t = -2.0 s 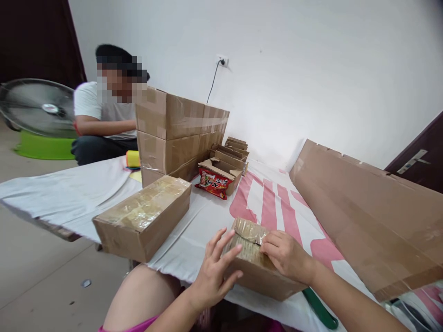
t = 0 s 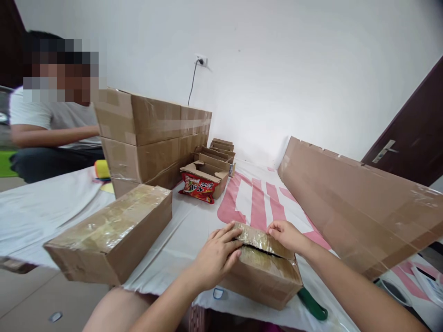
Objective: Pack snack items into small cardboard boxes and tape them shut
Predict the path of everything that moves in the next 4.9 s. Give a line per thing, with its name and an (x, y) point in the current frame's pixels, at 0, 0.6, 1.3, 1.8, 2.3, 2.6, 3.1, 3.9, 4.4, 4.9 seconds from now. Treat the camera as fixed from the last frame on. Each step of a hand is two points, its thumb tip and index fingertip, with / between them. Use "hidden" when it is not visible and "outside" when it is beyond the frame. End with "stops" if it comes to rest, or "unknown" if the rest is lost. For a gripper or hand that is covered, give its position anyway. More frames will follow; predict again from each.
small taped cardboard box: (262, 266) (262, 266) (262, 267) (262, 265) (263, 264) (266, 265) (268, 272) (268, 273) (271, 269) (272, 267)
left hand: (238, 251)/(246, 245) (238, 251)/(246, 247) (239, 248)/(246, 247) (238, 249)/(246, 246) (239, 249)/(247, 242) (240, 250)/(249, 243) (244, 254)/(252, 247) (248, 253)/(255, 248) (248, 252)/(254, 246) (248, 254)/(254, 242)
right hand: (269, 231)/(268, 236) (266, 233)/(265, 239) (251, 242)/(255, 244) (258, 240)/(251, 238) (263, 241)/(261, 243) (270, 242)/(266, 245) (265, 243)/(262, 248) (278, 256)/(272, 242) (287, 259)/(290, 268) (364, 315)/(362, 304)

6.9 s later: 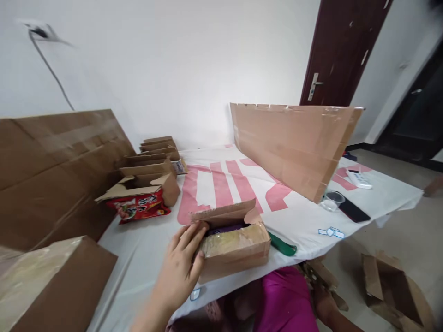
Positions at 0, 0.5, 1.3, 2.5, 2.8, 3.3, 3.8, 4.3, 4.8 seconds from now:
small taped cardboard box: (230, 243) (231, 253) (230, 240) (217, 245) (171, 226) (152, 226) (152, 226) (152, 226) (138, 220)
purple tissue pack: (227, 228) (227, 228) (215, 238) (208, 228) (212, 186) (227, 247) (222, 186) (216, 223) (215, 225)
left hand: (202, 250)/(208, 230) (191, 289)/(202, 290) (196, 287)/(212, 261) (168, 272)/(181, 248) (132, 249)/(142, 232) (205, 258)/(199, 240) (220, 198)/(209, 184) (178, 228)/(179, 228) (150, 221)/(144, 221)
right hand: (312, 298)/(306, 299) (320, 262)/(317, 256) (225, 243)/(219, 237) (213, 215)/(217, 220) (230, 182)/(232, 188) (240, 245)/(238, 234) (227, 194)/(232, 181) (218, 223)/(223, 213) (221, 227)/(225, 215)

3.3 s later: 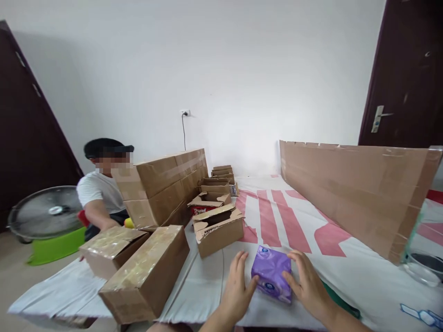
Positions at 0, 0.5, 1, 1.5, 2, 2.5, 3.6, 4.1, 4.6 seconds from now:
small taped cardboard box: (219, 231) (219, 231) (219, 231) (210, 224) (214, 212) (217, 203) stops
purple tissue pack: (273, 273) (270, 212) (261, 248) (261, 249) (264, 253) (262, 254) (203, 228) stops
wide taped cardboard box: (147, 273) (147, 273) (147, 273) (147, 273) (147, 273) (147, 273) (147, 273) (200, 277) (255, 282)
left hand: (253, 274)/(249, 255) (269, 222)/(260, 207) (231, 240)/(232, 241) (214, 228)/(210, 227) unknown
right hand: (286, 275)/(284, 264) (275, 220)/(280, 209) (264, 247)/(269, 240) (267, 252)/(270, 242) (270, 257)/(273, 245) (271, 255)/(270, 246) (267, 259)/(266, 258) (269, 262)/(266, 262) (280, 238)/(271, 251)

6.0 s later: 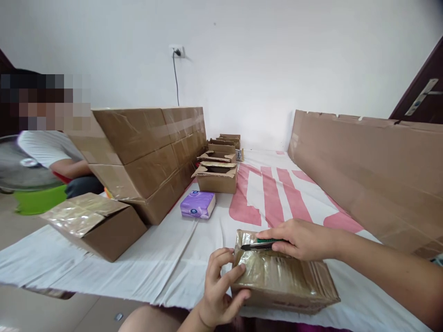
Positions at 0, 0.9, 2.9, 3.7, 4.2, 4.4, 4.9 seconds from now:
wide taped cardboard box: (282, 274) (279, 268) (284, 273) (289, 273) (288, 274) (287, 276) (300, 280)
narrow taped cardboard box: (93, 225) (93, 225) (180, 260) (180, 249) stops
green utility knife: (267, 244) (353, 260) (334, 273) (339, 272) hidden hidden hidden
left hand: (243, 289)/(244, 269) (243, 281)/(245, 262) (147, 294)/(159, 270) (240, 307)/(251, 303) (243, 309)/(238, 280) (242, 307)/(237, 280) (251, 314)/(256, 307)
right hand: (276, 247)/(256, 240) (361, 263)/(341, 250) (329, 275)/(326, 258) (335, 267)/(332, 255) (309, 262)/(303, 258) (301, 271)/(289, 265) (305, 254)/(296, 231)

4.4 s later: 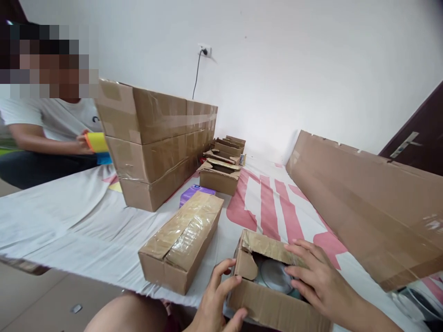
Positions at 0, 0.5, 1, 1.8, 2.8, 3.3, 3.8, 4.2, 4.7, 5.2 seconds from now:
wide taped cardboard box: (278, 284) (291, 289) (283, 284) (307, 293) (315, 247) (315, 247) (315, 247) (315, 247) (315, 247) (298, 230)
pink and teal wet wipes pack: (275, 275) (275, 275) (279, 285) (323, 244) (285, 288) (326, 280) (283, 194) (318, 297) (259, 259) (258, 263)
left hand: (239, 306)/(239, 278) (249, 312)/(256, 305) (251, 324)/(244, 290) (250, 291)/(258, 276) (270, 306)/(262, 259) (288, 283)/(303, 253) (279, 204)/(276, 177) (299, 331)/(298, 288) (236, 266)/(232, 246) (242, 217)/(240, 214)
right hand: (298, 277)/(288, 271) (300, 263)/(293, 241) (292, 305)/(269, 268) (339, 251)/(324, 222) (295, 311)/(299, 263) (334, 303)/(373, 270) (285, 205)/(300, 182) outside/(368, 284) (279, 283)/(281, 253) (292, 224)/(288, 219)

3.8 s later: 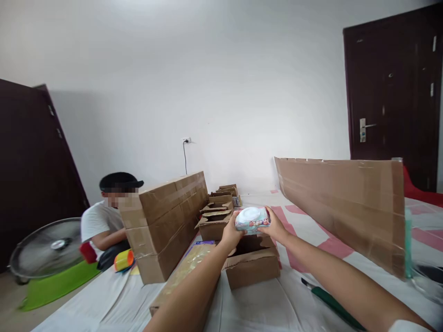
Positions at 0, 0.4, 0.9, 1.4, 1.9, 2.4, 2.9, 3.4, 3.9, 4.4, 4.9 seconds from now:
wide taped cardboard box: (252, 261) (252, 261) (252, 261) (239, 242) (229, 240) (226, 243) (217, 243) (217, 242) (215, 244) stops
pink and teal wet wipes pack: (252, 219) (281, 293) (257, 289) (257, 294) stops
left hand: (249, 229)/(241, 209) outside/(255, 287) (233, 301)/(229, 285) (228, 252)/(227, 250) (224, 259)/(222, 250) (227, 261)/(223, 251) (220, 258)/(219, 257) stops
right hand: (256, 227)/(263, 204) (295, 318)/(306, 265) (276, 305)/(273, 274) (267, 242)/(265, 239) (264, 240)/(263, 239) (263, 240)/(262, 238) (243, 252)/(237, 243) (239, 249)/(235, 243) (230, 251)/(231, 255) (231, 249)/(233, 253) (232, 248)/(233, 249)

